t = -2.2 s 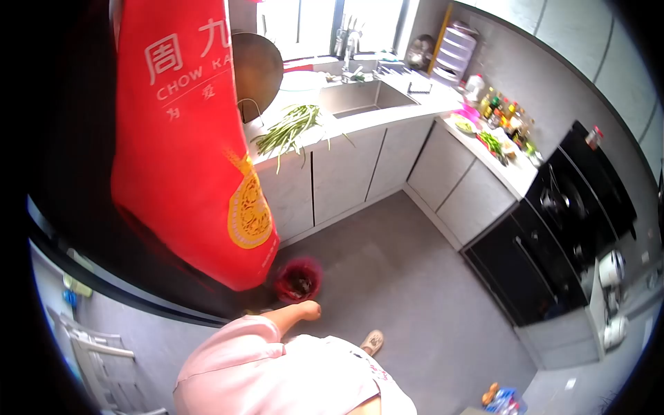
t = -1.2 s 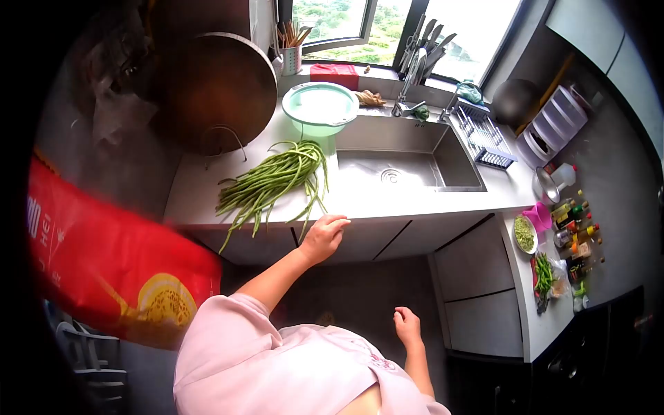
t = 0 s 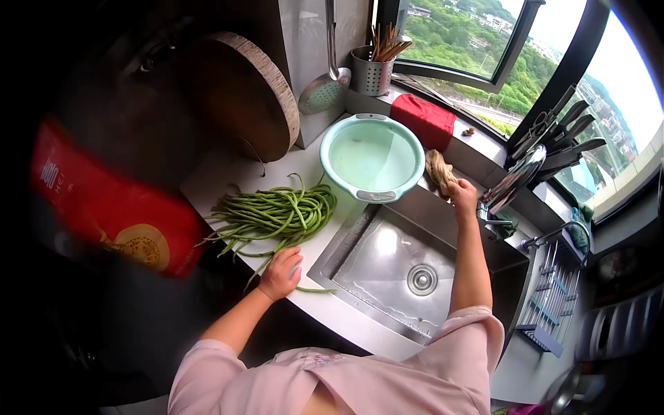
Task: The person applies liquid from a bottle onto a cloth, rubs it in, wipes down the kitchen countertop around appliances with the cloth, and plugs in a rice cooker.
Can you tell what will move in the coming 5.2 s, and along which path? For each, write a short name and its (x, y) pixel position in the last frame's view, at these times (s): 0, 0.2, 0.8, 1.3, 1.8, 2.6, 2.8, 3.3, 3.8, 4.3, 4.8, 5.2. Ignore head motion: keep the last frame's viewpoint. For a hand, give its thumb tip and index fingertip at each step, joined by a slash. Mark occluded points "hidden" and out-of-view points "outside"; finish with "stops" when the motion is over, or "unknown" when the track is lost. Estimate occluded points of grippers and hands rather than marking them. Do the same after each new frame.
tan cleaning cloth: (440, 172) (436, 216) (227, 385) (185, 356) (165, 328) (166, 304) (180, 301) (187, 298) (144, 302) (123, 319) (133, 332) (121, 348)
yellow detergent bottle with green cap: (208, 260) (208, 260) (208, 260) (208, 260) (208, 260) (208, 260) (208, 260) (195, 261) (148, 313) (129, 347) (116, 352) (110, 353)
left hand: (298, 269)/(301, 258) (298, 270)/(299, 260) (250, 378)/(234, 350) (186, 353)/(188, 348) (162, 322)/(169, 322) (181, 295)/(181, 290) (197, 275)/(191, 266) (193, 263)/(188, 257) (143, 313)/(141, 304) (126, 345)/(119, 337) (121, 350)/(107, 336) (114, 353)/(108, 341)
right hand: (453, 184)/(452, 182) (464, 200)/(459, 194) (225, 370)/(229, 364) (195, 357)/(190, 346) (162, 314)/(166, 318) (172, 301)/(175, 305) (184, 302)/(187, 306) (187, 303)/(195, 302) (146, 292)/(155, 300) (123, 307)/(124, 313) (133, 329)/(132, 327) (120, 345)/(120, 342)

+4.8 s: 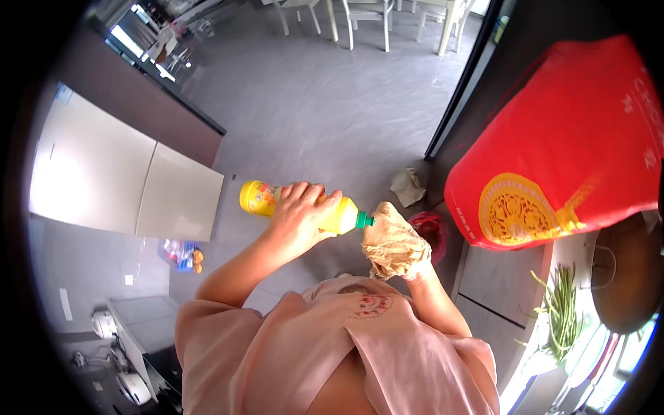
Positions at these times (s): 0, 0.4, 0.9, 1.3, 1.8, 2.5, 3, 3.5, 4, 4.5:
tan cleaning cloth: (393, 244) (379, 275) (383, 289) (385, 268) (391, 264) (401, 262) (403, 240) (396, 195) (396, 238) (398, 258)
yellow detergent bottle with green cap: (303, 207) (297, 217) (306, 227) (318, 212) (331, 201) (347, 199) (352, 181) (361, 125) (411, 148) (423, 158)
left hand: (331, 232)/(338, 197) (322, 235)/(344, 220) (330, 241)/(350, 232) (339, 229)/(354, 223) (346, 219)/(366, 211) (355, 217)/(369, 211) (350, 218)/(362, 195) (367, 172)/(372, 156) (414, 173)/(412, 162) (427, 175)/(426, 162)
right hand: (394, 238)/(386, 222) (375, 265)/(366, 246) (386, 302)/(373, 268) (351, 299)/(358, 247) (377, 276)/(366, 246) (390, 262)/(381, 242) (399, 233)/(389, 225) (392, 196)/(390, 185) (391, 239)/(395, 236) (393, 259)/(402, 261)

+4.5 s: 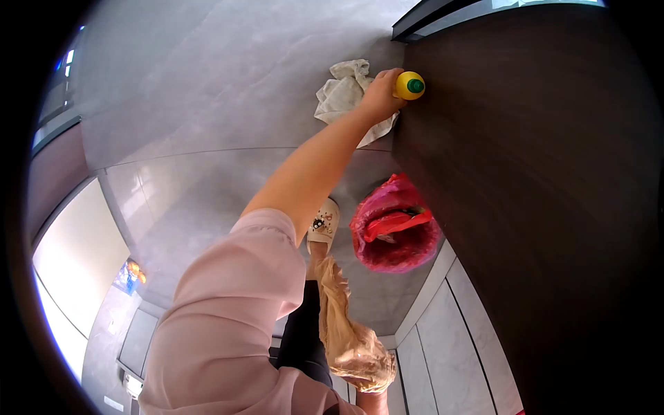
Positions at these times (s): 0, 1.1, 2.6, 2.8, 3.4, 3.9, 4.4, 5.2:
tan cleaning cloth: (351, 337) hidden (136, 393) (138, 391) (149, 391) stops
left hand: (406, 103)/(403, 67) (238, 405)/(234, 394) (141, 388)/(139, 383) (138, 389)/(137, 384) (140, 391)/(139, 389) (147, 396)/(148, 396) (144, 395)/(146, 395) (145, 394)/(146, 391)
right hand: (342, 355)/(358, 334) outside (139, 401)/(138, 398) (140, 397)/(139, 394) (146, 390)/(148, 391) (146, 391)/(147, 391) (145, 388)/(144, 386) (151, 391)/(152, 391)

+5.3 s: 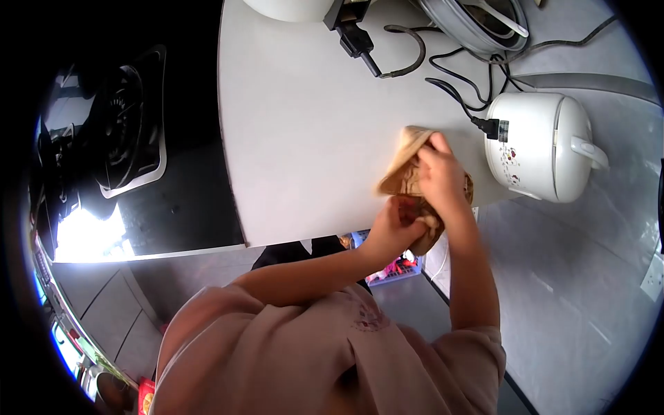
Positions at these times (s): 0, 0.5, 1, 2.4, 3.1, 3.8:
tan cleaning cloth: (409, 171) (419, 181) (411, 211) (404, 206) (364, 218) (341, 236)
left hand: (426, 219)/(414, 201) (412, 198)/(404, 173) (411, 245)/(408, 241) (386, 250)/(383, 247) (353, 275)/(350, 270) (346, 280)/(343, 276)
right hand: (424, 150)/(418, 139) (432, 160)/(425, 147) (407, 198)/(407, 197) (414, 192)/(404, 189) (369, 209)/(368, 209) (362, 213)/(362, 218)

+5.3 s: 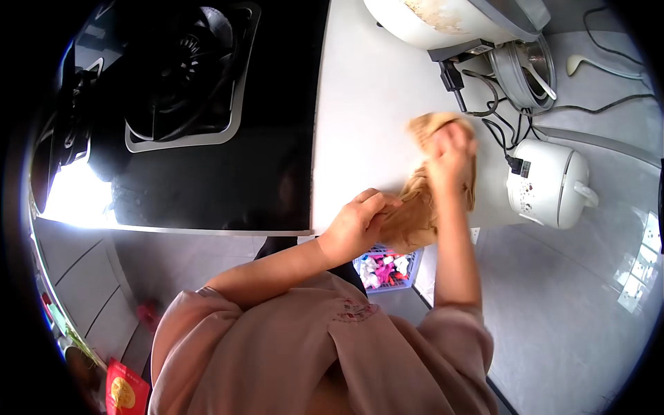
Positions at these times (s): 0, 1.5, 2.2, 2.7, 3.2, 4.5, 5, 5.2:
tan cleaning cloth: (420, 187) (405, 107) (380, 86) (366, 93) (375, 97) (391, 107) (436, 174) (460, 177)
left hand: (378, 216)/(393, 205) (244, 204)/(247, 198) (245, 205)/(248, 198) (247, 207)/(248, 196) (247, 205)/(249, 195) (251, 203)/(254, 195) (248, 200)/(252, 196) (246, 199)/(250, 195)
right hand: (435, 140)/(437, 136) (355, 110)/(360, 97) (331, 38)/(343, 31) (350, 47)/(353, 32) (358, 50)/(360, 39) (364, 81)/(361, 73) (428, 175)/(424, 174) (434, 179)/(433, 175)

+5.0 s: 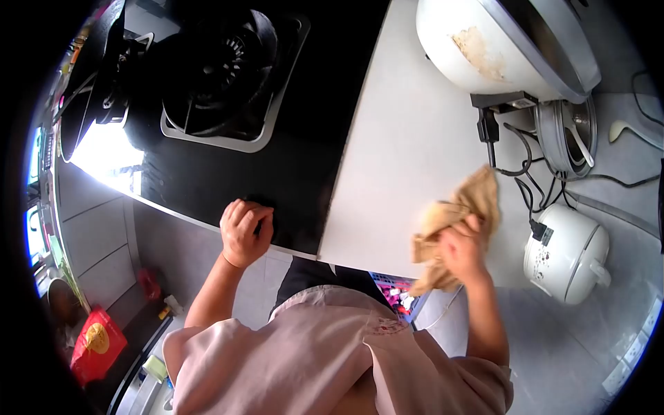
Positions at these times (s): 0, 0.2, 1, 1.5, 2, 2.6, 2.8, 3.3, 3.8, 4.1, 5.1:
tan cleaning cloth: (454, 228) (478, 235) (448, 258) (488, 266) (437, 257) (440, 260) (463, 247) (478, 223) (477, 229) (479, 220) (473, 222)
right hand: (446, 228)/(442, 226) (451, 232)/(452, 229) (441, 253)/(448, 248) (475, 264)/(481, 262) (442, 235)/(446, 239) (457, 228)/(460, 227) (443, 217)/(444, 212) (492, 171)/(491, 171) (460, 193)/(462, 193) (479, 173)/(479, 181) (468, 190)/(476, 175)

